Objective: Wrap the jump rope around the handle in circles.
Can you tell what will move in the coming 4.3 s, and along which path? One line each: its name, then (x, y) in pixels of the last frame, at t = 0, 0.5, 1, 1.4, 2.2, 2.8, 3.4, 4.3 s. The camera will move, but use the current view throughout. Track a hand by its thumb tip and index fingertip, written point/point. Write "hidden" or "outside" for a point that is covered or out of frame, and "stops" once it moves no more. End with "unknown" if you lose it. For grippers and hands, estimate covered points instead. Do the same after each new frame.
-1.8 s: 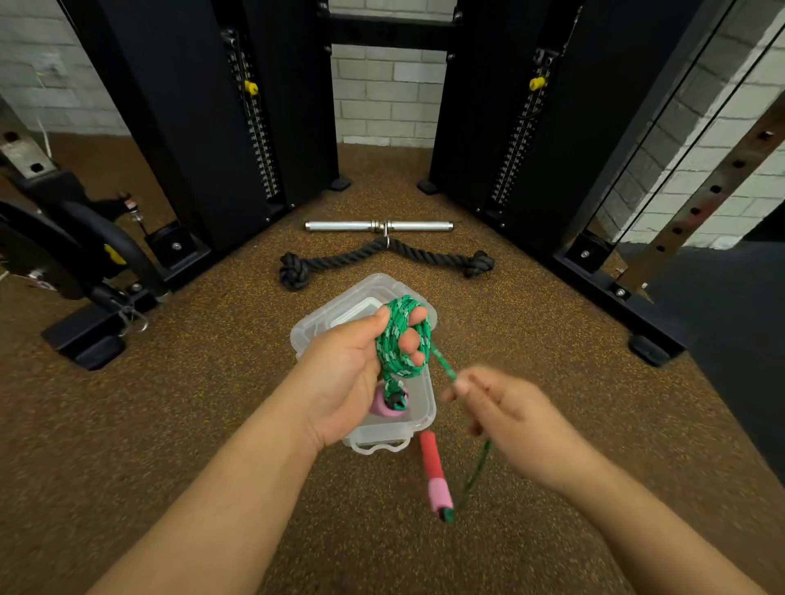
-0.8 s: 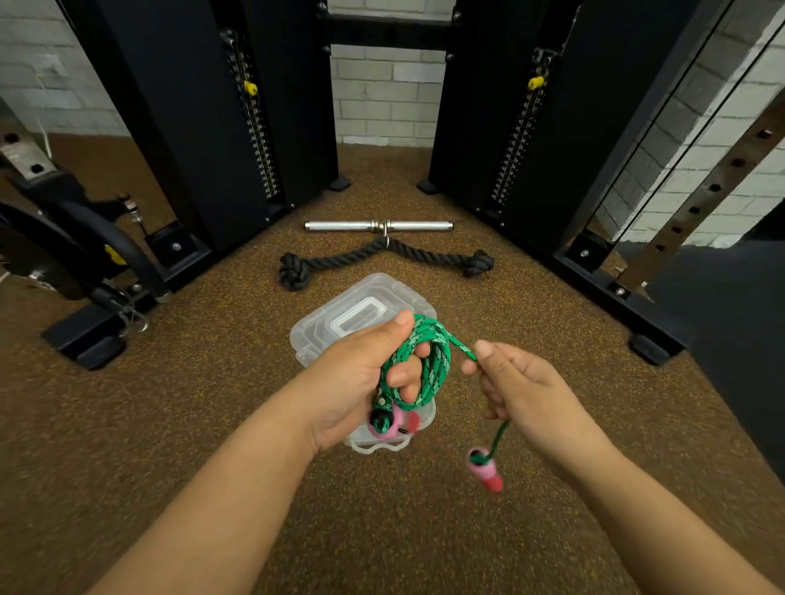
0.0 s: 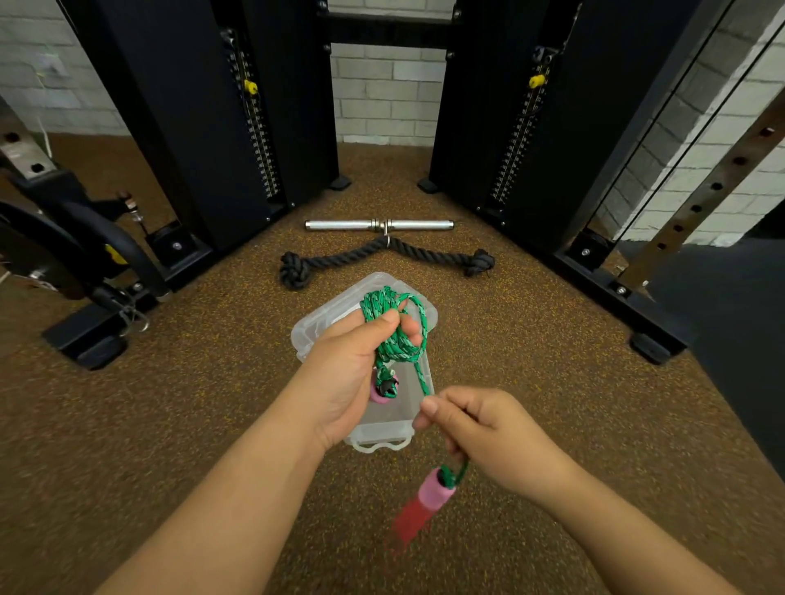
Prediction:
green jump rope with pink and red handles: (395, 341) (445, 394) (447, 412) (449, 371) (415, 376) (433, 374) (431, 382) (423, 399)
left hand: (399, 313)/(422, 320) (474, 362)/(461, 400) (468, 398)/(477, 389) (464, 372)/(436, 320) (419, 316)/(439, 304) (402, 296)/(438, 303) (438, 334)/(447, 316) (438, 328)/(447, 299)
right hand: (421, 401)/(413, 425) (474, 340)/(461, 363) (454, 422)/(434, 399) (454, 373)/(450, 377) (453, 379)/(447, 387) (422, 378)/(411, 381) (439, 373)/(427, 387) (424, 440)/(417, 380)

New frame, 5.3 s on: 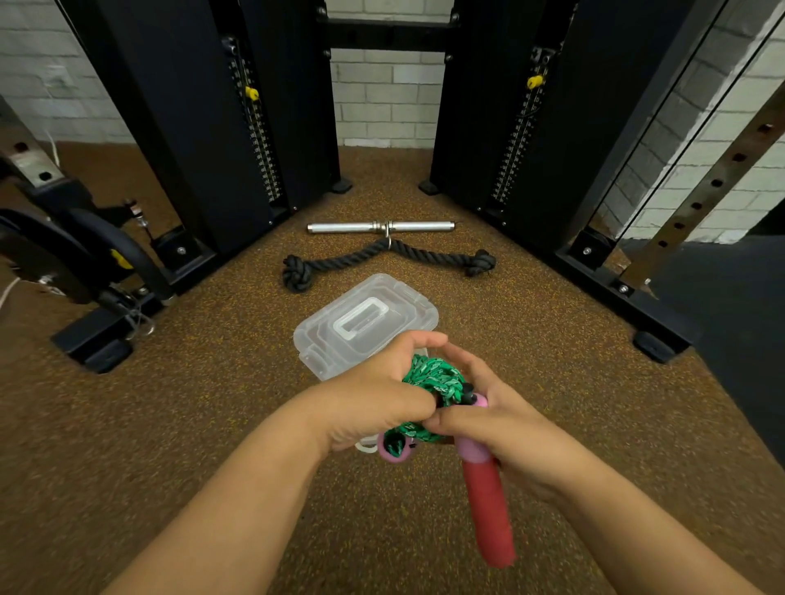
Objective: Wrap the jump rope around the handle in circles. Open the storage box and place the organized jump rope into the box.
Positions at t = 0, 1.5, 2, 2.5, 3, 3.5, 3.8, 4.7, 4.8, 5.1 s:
green jump rope with pink and red handles: (438, 395) (391, 354) (327, 338) (332, 336) (371, 335) (448, 369) (477, 376) (452, 361) (446, 356) (425, 346)
clear plastic lid with white handle: (365, 323) (365, 323) (365, 323) (364, 312) (414, 319) (534, 414) (535, 456) (503, 421) (491, 421) (473, 421)
left hand: (428, 417)/(457, 342) (380, 345)/(394, 317) (323, 333)/(338, 311) (328, 340)/(343, 319) (367, 334)/(381, 315) (433, 370)/(448, 357) (451, 378)/(459, 364) (429, 364)/(431, 338) (420, 362)/(426, 331) (411, 347)/(418, 327)
right hand: (426, 436)/(428, 348) (376, 433)/(375, 409) (395, 359)/(386, 364) (364, 354)/(362, 357) (428, 364)/(421, 356) (545, 448)/(533, 441) (537, 491)/(529, 487) (480, 429)/(491, 407) (469, 424)/(476, 402) (419, 399)/(424, 372)

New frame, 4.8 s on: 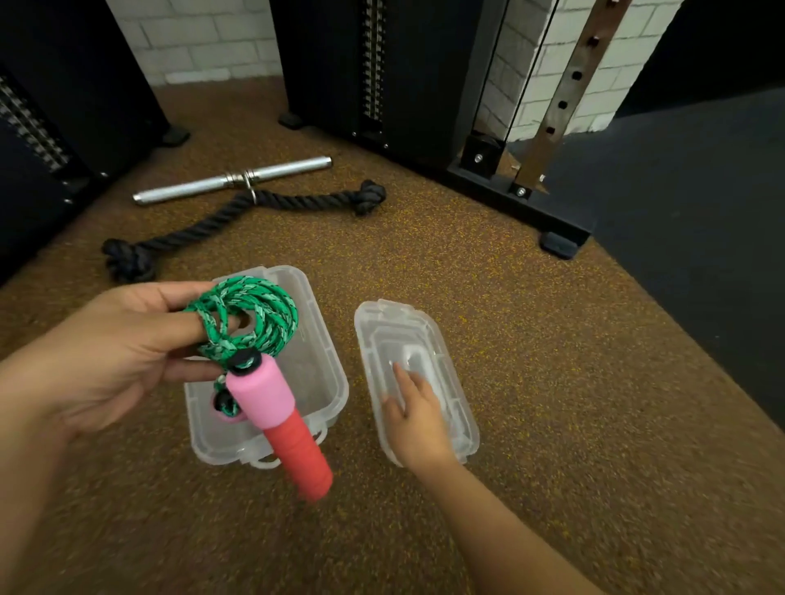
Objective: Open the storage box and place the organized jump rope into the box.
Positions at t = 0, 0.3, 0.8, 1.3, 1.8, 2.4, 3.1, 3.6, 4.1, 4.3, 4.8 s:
green jump rope with pink and red handles: (248, 345) (246, 332) (237, 307) (234, 311) (254, 325) (252, 345) (259, 364) (245, 364) (251, 373) stops
clear plastic lid with white handle: (415, 378) (397, 384) (397, 384) (397, 384) (397, 384) (397, 384) (397, 384) (397, 384) (397, 384) (397, 384) (403, 390)
left hand: (231, 362)/(268, 298) (254, 328)/(262, 293) (226, 291)/(239, 268) (223, 305)/(224, 285) (254, 328)/(251, 317) (253, 348)/(254, 352) (272, 396)/(252, 393) (258, 385)/(247, 386) (272, 341)/(287, 332) (353, 347)/(370, 337) (417, 466)/(401, 427)
right hand: (388, 393)/(393, 362) (289, 402)/(304, 352) (240, 392)/(241, 353) (238, 390)/(245, 373) (264, 381)/(274, 374) (267, 395)/(277, 390) (278, 378)/(294, 381) (282, 380)/(278, 380) (341, 339)/(321, 332) (400, 348)/(386, 339) (455, 440)/(455, 419)

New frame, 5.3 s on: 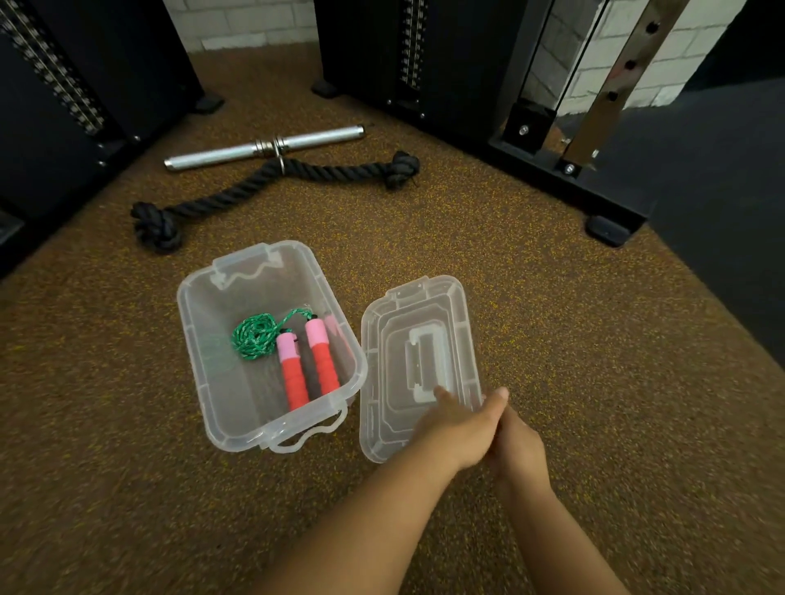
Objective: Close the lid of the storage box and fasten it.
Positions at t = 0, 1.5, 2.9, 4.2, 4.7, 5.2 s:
clear plastic lid with white handle: (417, 366) (237, 334) (255, 357) (247, 362) (242, 360) (250, 356)
clear plastic storage box: (270, 348) (270, 348) (277, 371) stops
left hand: (504, 392)/(442, 389) (202, 387)/(203, 371) (196, 399)/(206, 381) (265, 463)/(254, 380) (266, 462)/(253, 381) (273, 481)/(263, 396)
right hand: (494, 405)/(471, 410) (327, 344)/(323, 332) (323, 396)/(317, 387) (305, 469)/(320, 400) (306, 453)/(317, 409) (310, 452)/(313, 413)

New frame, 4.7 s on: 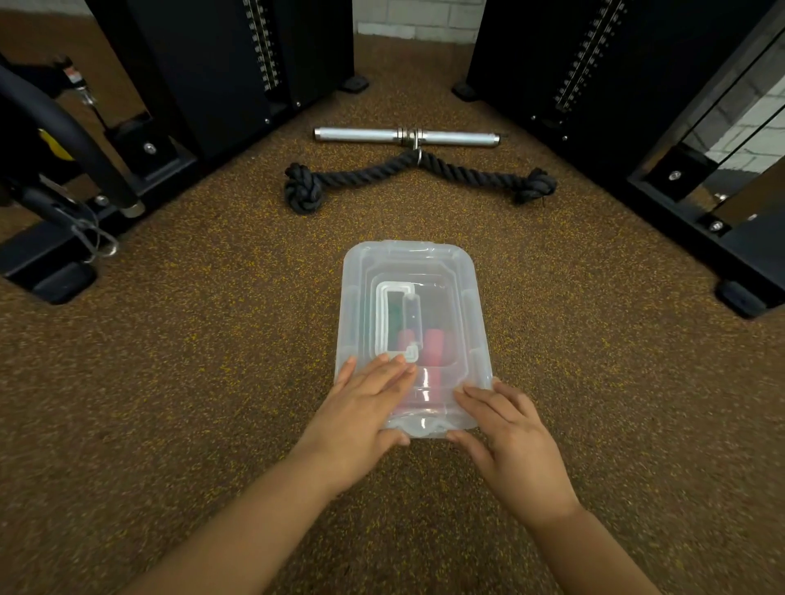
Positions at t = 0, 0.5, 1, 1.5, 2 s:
left hand: (414, 428)/(420, 353) (414, 448)/(416, 369) (422, 384)/(403, 306) (405, 253)/(385, 231) (430, 276)/(385, 225)
right hand: (454, 432)/(458, 395) (452, 433)/(455, 397) (463, 370)/(462, 347) (417, 220)/(429, 244) (413, 255)/(414, 238)

